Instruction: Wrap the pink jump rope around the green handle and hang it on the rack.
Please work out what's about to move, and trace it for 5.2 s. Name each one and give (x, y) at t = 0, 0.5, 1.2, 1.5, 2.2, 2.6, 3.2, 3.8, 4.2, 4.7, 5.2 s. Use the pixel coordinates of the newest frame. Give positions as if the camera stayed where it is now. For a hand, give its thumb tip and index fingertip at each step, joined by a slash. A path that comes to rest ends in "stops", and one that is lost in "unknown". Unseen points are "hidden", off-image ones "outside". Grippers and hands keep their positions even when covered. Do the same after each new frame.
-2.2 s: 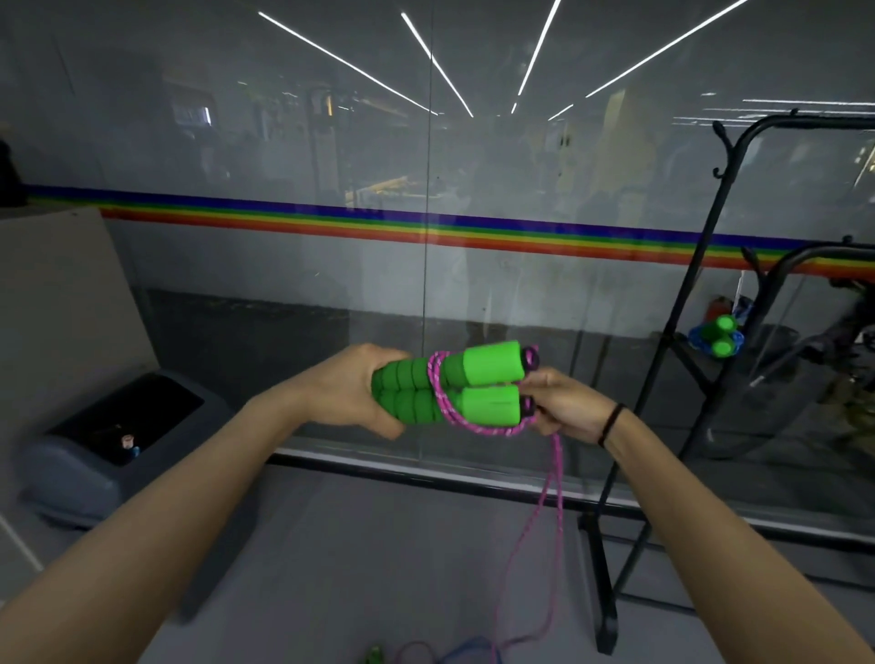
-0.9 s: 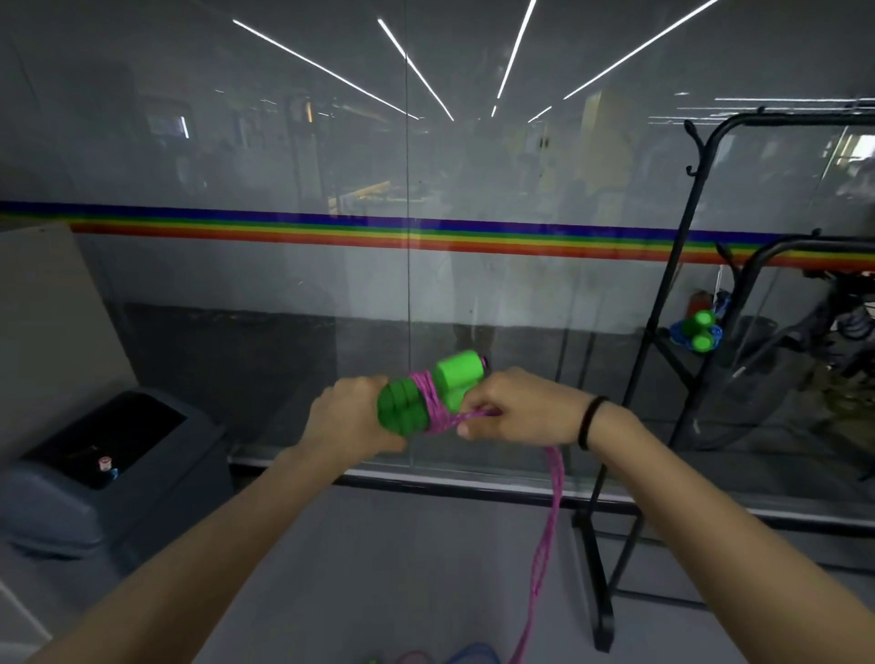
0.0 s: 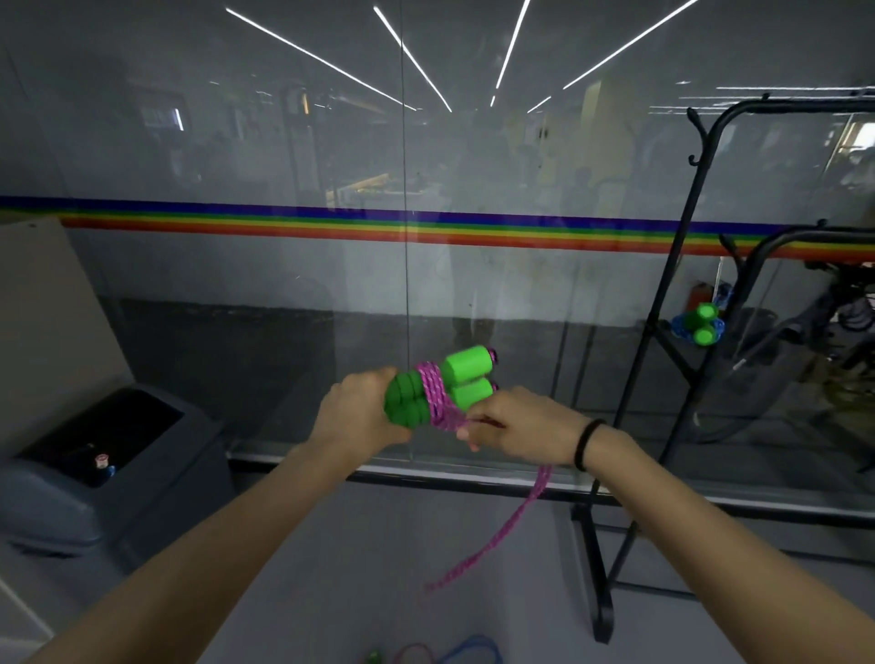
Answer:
pink jump rope with green handles: (433, 393) (444, 419) (448, 424) (463, 472) (437, 369) (469, 466) (429, 335) (444, 348) (439, 340) (433, 346) (433, 358)
left hand: (409, 434)/(401, 402) (422, 474)/(448, 421) (411, 453)/(417, 425) (424, 492)/(433, 458) (414, 411)/(400, 379) (428, 500)/(464, 458) (430, 371)/(440, 372) (456, 394)/(453, 391) (453, 387)/(450, 384) (456, 387)/(454, 389) (444, 405)/(443, 404)
right hand: (454, 427)/(467, 449) (474, 382)/(478, 381) (458, 451)/(468, 445) (470, 415)/(471, 417) (454, 411)/(464, 411) (462, 406)/(461, 406) (464, 356)/(460, 358) (495, 323)/(487, 345) (474, 335)/(478, 336) (439, 364)/(440, 342) (435, 385)/(459, 378)

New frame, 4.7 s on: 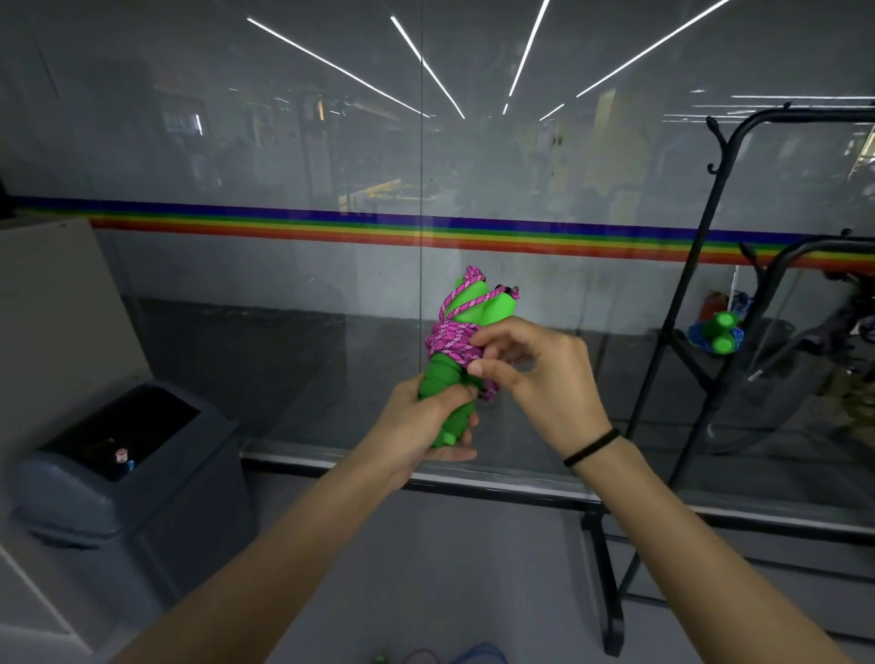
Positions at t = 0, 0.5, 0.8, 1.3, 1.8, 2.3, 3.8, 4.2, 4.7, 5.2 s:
pink jump rope with green handles: (458, 348) (455, 358) (451, 361) (451, 362) (445, 366) (449, 370) (448, 393) (416, 387) (446, 431) (461, 458)
left hand: (480, 388)/(478, 391) (466, 406)/(466, 405) (468, 406)/(468, 403) (465, 408)/(466, 401) (467, 406)/(466, 407) (460, 412)/(458, 403) (452, 429)/(454, 438) (414, 428)/(432, 440) (486, 471)/(477, 466) (478, 499)/(473, 499)
right hand: (465, 365)/(466, 344) (459, 386)/(483, 380) (462, 388)/(479, 383) (464, 383)/(470, 369) (468, 384)/(463, 375) (462, 397)/(467, 384) (493, 395)/(506, 395) (528, 369)/(539, 374) (453, 371)/(463, 378) (462, 368)/(474, 378)

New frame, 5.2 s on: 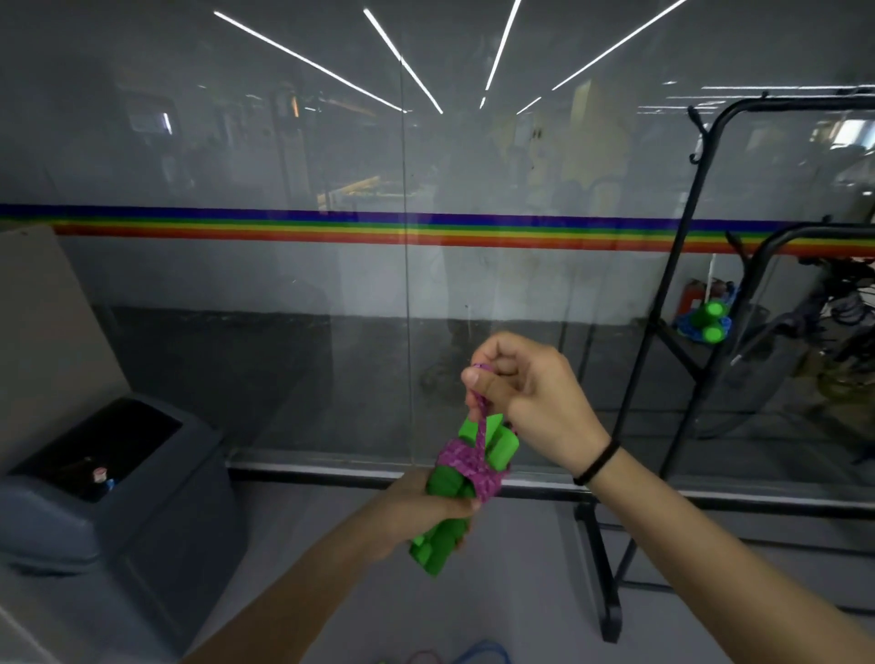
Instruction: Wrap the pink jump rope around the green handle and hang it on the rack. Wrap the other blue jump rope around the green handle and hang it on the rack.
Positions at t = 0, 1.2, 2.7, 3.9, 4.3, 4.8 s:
pink jump rope with green handles: (469, 470) (618, 372) (688, 322) (667, 317) stops
left hand: (482, 506)/(476, 506) (631, 319)/(633, 312) (707, 298)/(697, 302) (442, 504)/(447, 509) (418, 649)/(428, 648) outside
right hand: (462, 373)/(476, 383) (640, 302)/(647, 304) (739, 265)/(743, 261) (502, 479)/(497, 487) (471, 634)/(468, 640) outside

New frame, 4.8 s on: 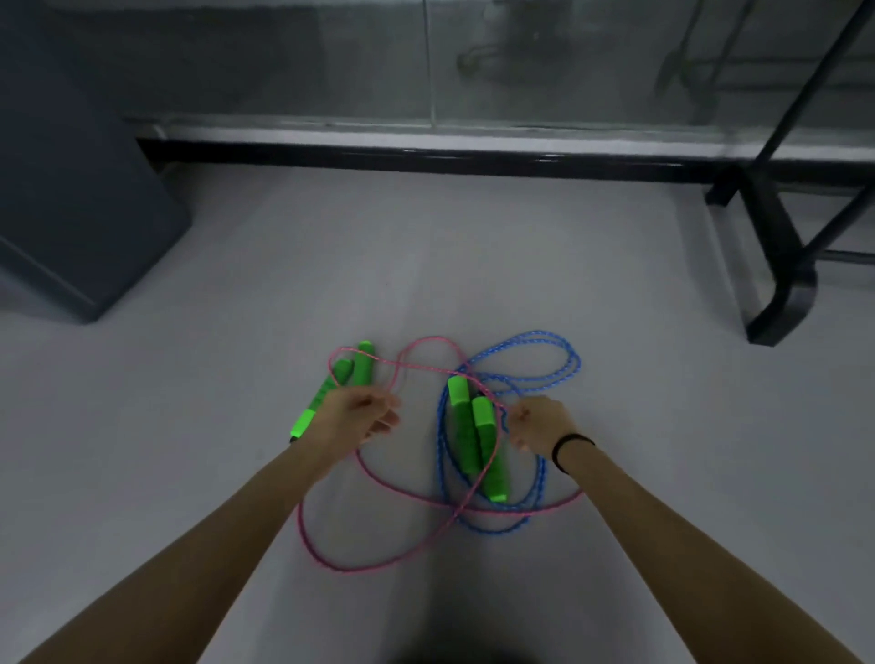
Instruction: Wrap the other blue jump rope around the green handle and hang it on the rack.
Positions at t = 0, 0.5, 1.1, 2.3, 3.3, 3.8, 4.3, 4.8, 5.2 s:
blue jump rope with green handles: (477, 435) (477, 435) (478, 435) (455, 450) (484, 25) hidden hidden hidden hidden
left hand: (378, 407)/(393, 409) (363, 418)/(380, 421) (353, 418)/(368, 416) (365, 431)/(381, 431) (506, 20)/outside unknown
right hand: (513, 419)/(513, 438) (484, 453)/(504, 440) (497, 444)/(506, 420) (435, 446)/(480, 413) outside unknown

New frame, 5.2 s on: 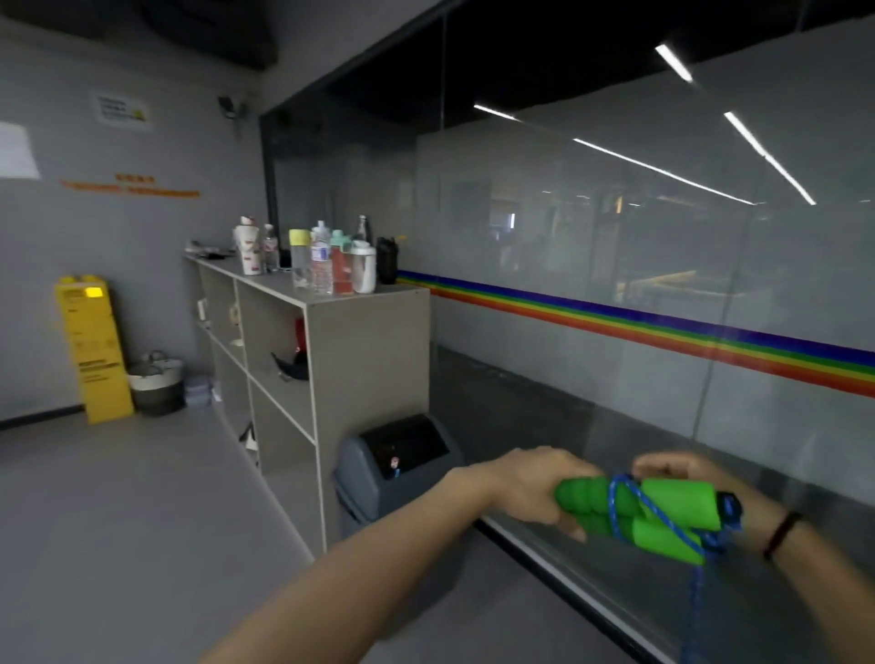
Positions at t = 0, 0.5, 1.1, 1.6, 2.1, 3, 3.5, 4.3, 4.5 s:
blue jump rope with green handles: (632, 512) (543, 470) (604, 425) (747, 617) (772, 506) (754, 511) outside (763, 598) outside
left hand: (584, 534)/(592, 500) (510, 495)/(514, 462) (598, 478)/(582, 456) (703, 611)/(701, 587) (754, 554)/(751, 497) (735, 559)/(709, 525) outside (720, 613)/(733, 558) outside/(730, 637)
right hand: (635, 508)/(639, 506) (554, 507)/(562, 515) (635, 505)/(636, 552) (765, 564)/(784, 581) (774, 581)/(782, 617) (790, 597)/(802, 655) (809, 586)/(810, 594) (805, 656)/outside (807, 649)/(816, 638)

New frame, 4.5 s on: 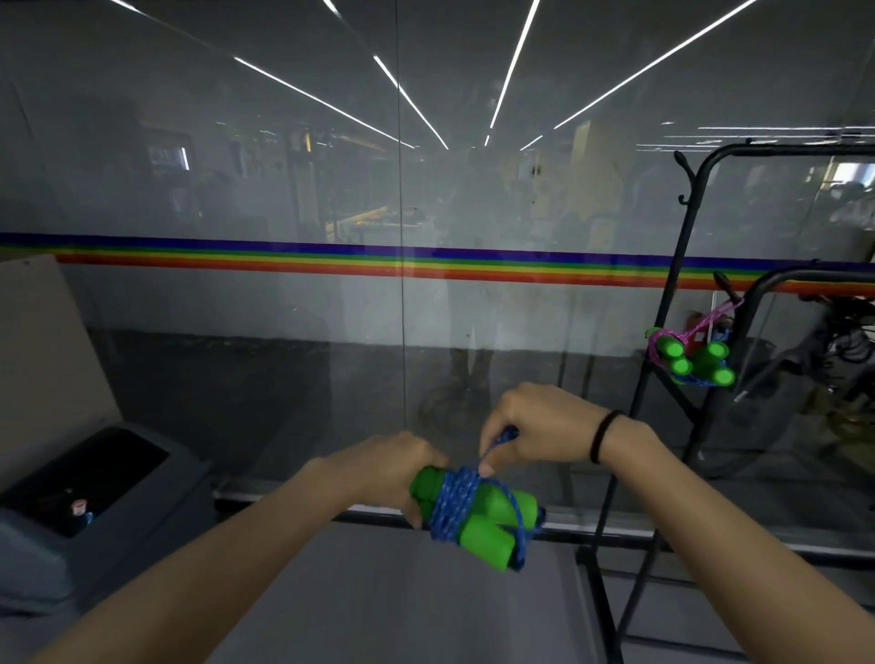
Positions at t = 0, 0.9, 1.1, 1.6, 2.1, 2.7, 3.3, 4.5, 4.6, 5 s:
blue jump rope with green handles: (459, 505) (433, 394) (429, 396) (432, 402) (440, 391) (457, 371) (452, 407) (448, 443) (449, 446) (445, 458)
left hand: (424, 520)/(433, 488) (451, 426)/(454, 421) (441, 416)/(455, 419) (461, 434)/(454, 438) (478, 430)/(452, 435) (480, 416)/(456, 400) (474, 452)/(445, 433) (451, 483)/(426, 446) (451, 485)/(427, 450) (445, 493)/(420, 461)
right hand: (469, 469)/(474, 457) (471, 387)/(476, 386) (465, 404)/(473, 395) (471, 401)/(474, 410) (460, 408)/(451, 409) (492, 374)/(479, 379) (464, 424)/(473, 403) (456, 444)/(461, 436) (457, 451)/(461, 443) (453, 468)/(456, 457)

